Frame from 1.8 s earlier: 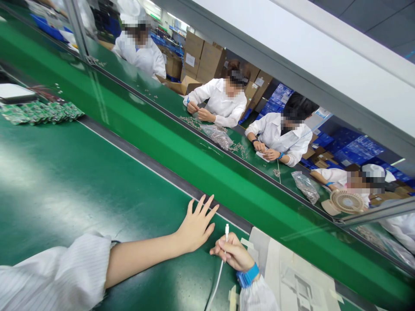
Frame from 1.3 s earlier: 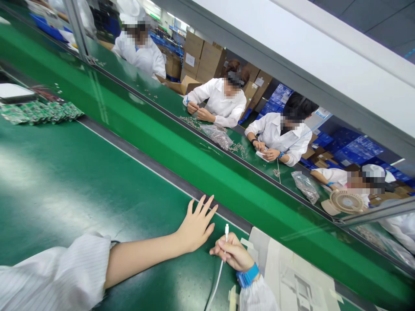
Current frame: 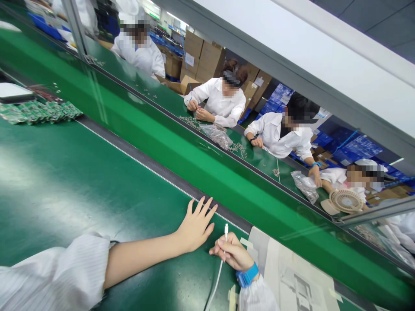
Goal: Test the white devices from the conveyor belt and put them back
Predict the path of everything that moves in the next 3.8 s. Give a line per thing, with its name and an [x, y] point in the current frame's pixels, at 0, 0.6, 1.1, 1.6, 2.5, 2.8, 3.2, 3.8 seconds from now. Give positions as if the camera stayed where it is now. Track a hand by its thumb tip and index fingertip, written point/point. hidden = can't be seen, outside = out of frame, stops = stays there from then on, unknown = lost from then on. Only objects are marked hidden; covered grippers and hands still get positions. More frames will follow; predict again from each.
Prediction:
white charging cable: [220, 266] [221, 266] [221, 266] [220, 260] [217, 284] stops

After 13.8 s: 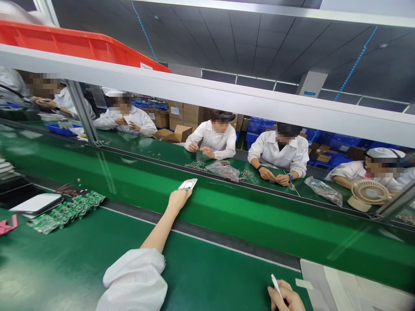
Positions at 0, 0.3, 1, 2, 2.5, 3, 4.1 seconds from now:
white charging cable: hidden [280, 293] [273, 310] outside outside outside outside
white device with LCD screen: [188, 186] [189, 182] [235, 226] [242, 239] [243, 242] [244, 245] [242, 253]
left hand: [191, 191]/[185, 194] [190, 190]/[187, 190] [235, 237]/[237, 234] [237, 250]/[241, 246] [239, 253]/[242, 248] [240, 256]/[243, 256] [243, 270]/[244, 265]

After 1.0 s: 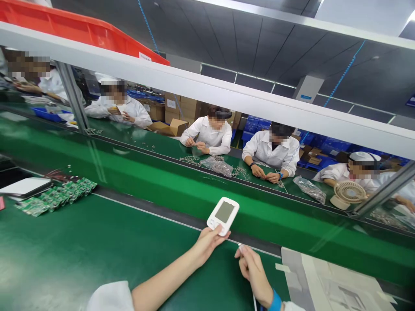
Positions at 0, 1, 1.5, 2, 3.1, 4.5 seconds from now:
white charging cable: [251, 285] [245, 294] [246, 296] [248, 297] [249, 288] hidden
white device with LCD screen: [223, 216] [229, 227] [230, 229] [230, 231] [228, 238] hidden
left hand: [223, 225]/[225, 223] [224, 236]/[228, 233] [225, 238]/[228, 235] [226, 241]/[229, 242] [227, 252]/[229, 249] unknown
right hand: [243, 247]/[235, 258] [233, 249]/[228, 262] unknown

